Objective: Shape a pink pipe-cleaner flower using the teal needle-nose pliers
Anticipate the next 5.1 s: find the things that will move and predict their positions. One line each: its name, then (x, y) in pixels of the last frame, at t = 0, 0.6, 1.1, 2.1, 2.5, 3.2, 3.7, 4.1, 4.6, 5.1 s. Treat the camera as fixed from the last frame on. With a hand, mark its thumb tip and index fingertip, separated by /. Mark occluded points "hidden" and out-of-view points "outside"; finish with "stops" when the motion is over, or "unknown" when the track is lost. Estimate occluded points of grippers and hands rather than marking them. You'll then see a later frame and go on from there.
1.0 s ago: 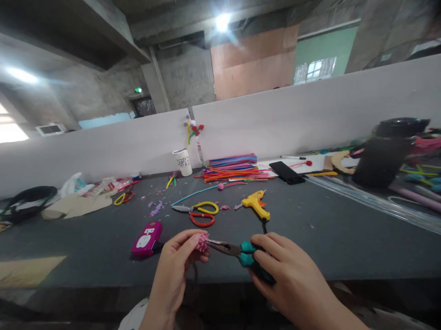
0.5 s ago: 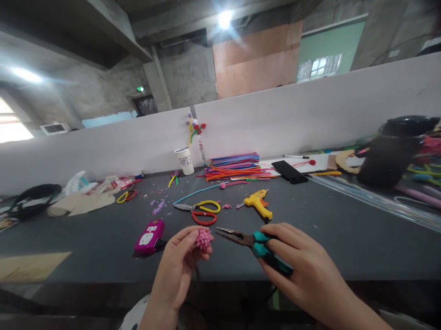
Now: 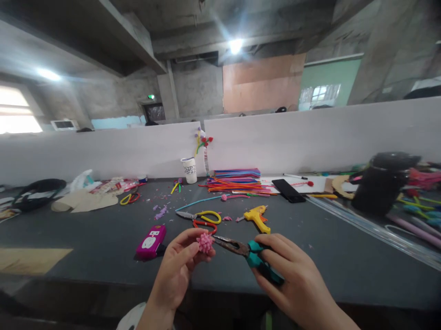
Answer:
pink pipe-cleaner flower: (205, 243) (210, 228) (209, 232) (210, 235) (211, 237) (210, 236) (211, 238) (211, 239) (212, 239) (209, 236)
teal needle-nose pliers: (249, 252) (255, 231) (248, 243) (248, 247) (248, 249) (248, 247) (249, 250) (248, 252) (249, 254) (259, 244)
left hand: (202, 243)/(204, 233) (204, 223)/(210, 228) (203, 225)/(208, 231) (209, 229)/(209, 232) (211, 230)/(210, 232) (210, 230)/(209, 233) (211, 230)/(210, 233) (212, 232)/(211, 234) (212, 232)/(211, 235) (206, 230)/(207, 229)
right hand: (260, 261)/(259, 266) (255, 242)/(259, 252) (254, 250)/(259, 261) (258, 254)/(259, 259) (257, 253)/(256, 260) (255, 255)/(257, 262) (255, 257)/(259, 265) (255, 262)/(259, 271) (255, 263)/(261, 275) (264, 252)/(268, 262)

